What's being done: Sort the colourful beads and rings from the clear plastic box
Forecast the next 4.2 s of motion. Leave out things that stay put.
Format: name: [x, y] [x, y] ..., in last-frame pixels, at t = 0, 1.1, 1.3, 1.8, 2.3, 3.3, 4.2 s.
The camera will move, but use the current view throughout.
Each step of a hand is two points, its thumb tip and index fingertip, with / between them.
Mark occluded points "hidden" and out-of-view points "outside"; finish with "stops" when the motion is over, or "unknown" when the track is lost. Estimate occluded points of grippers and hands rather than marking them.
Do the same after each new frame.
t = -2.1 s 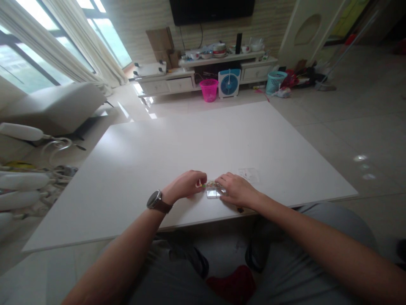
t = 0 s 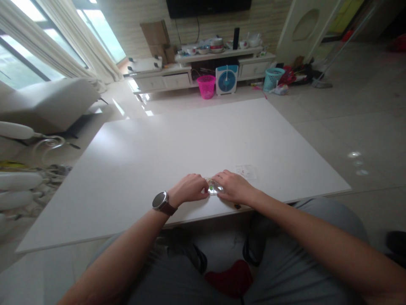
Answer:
left hand: [205, 193]/[205, 194] [207, 193]/[206, 194] [201, 181]/[200, 183] [192, 183]/[196, 184] [195, 185]/[196, 186] [198, 189]/[201, 189] [209, 191]/[207, 190]

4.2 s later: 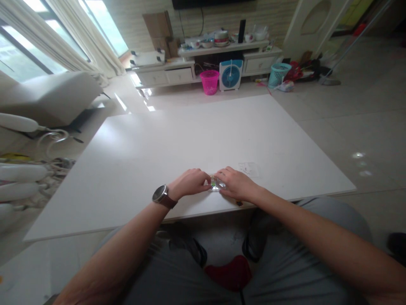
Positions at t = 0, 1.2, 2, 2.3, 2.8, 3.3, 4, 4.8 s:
left hand: [211, 187]/[209, 186] [209, 189]/[210, 188] [196, 180]/[197, 181] [195, 181]/[196, 182] [204, 181]/[206, 183] [208, 185]/[209, 187] [207, 190]/[209, 188] [205, 189]/[210, 189]

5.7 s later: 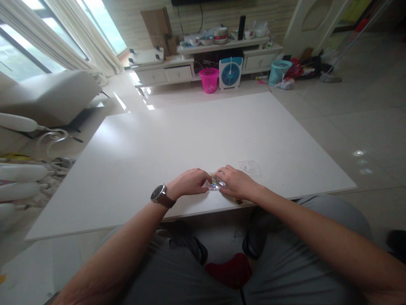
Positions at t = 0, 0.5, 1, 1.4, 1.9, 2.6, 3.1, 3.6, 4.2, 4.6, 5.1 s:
left hand: [206, 188]/[210, 187] [206, 188]/[211, 187] [206, 189]/[211, 187] [206, 188]/[211, 187] [206, 187]/[210, 186] [194, 174]/[195, 174] [199, 181]/[200, 181] [199, 182]/[200, 183] [208, 184]/[208, 185] [208, 183]/[209, 186] [207, 183]/[206, 185]

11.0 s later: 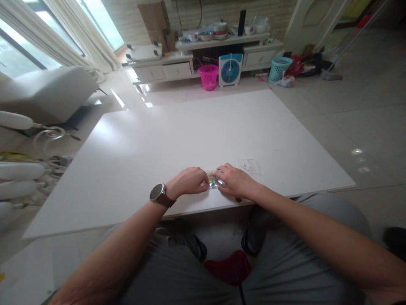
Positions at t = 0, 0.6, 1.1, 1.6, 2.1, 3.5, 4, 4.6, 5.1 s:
left hand: [204, 185]/[204, 188] [205, 185]/[207, 187] [204, 186]/[206, 188] [205, 185]/[204, 187] [205, 184]/[202, 187] [205, 186]/[205, 188] [206, 184]/[205, 186] [197, 179]/[198, 179] [200, 178]/[201, 178]

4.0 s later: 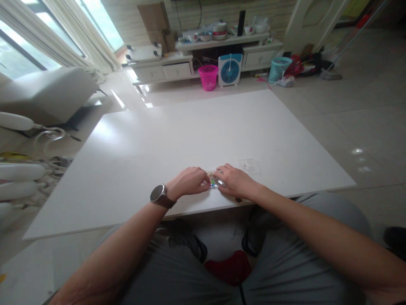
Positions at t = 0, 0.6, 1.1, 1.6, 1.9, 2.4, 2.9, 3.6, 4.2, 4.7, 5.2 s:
left hand: [206, 184]/[205, 187] [197, 179]/[198, 179] [200, 178]/[201, 179] [204, 184]/[207, 184] [200, 180]/[201, 180] [189, 185]/[194, 184] [187, 183]/[197, 182] [206, 179]/[210, 180] [203, 179]/[208, 181] [188, 181]/[193, 181] [186, 179]/[194, 180]

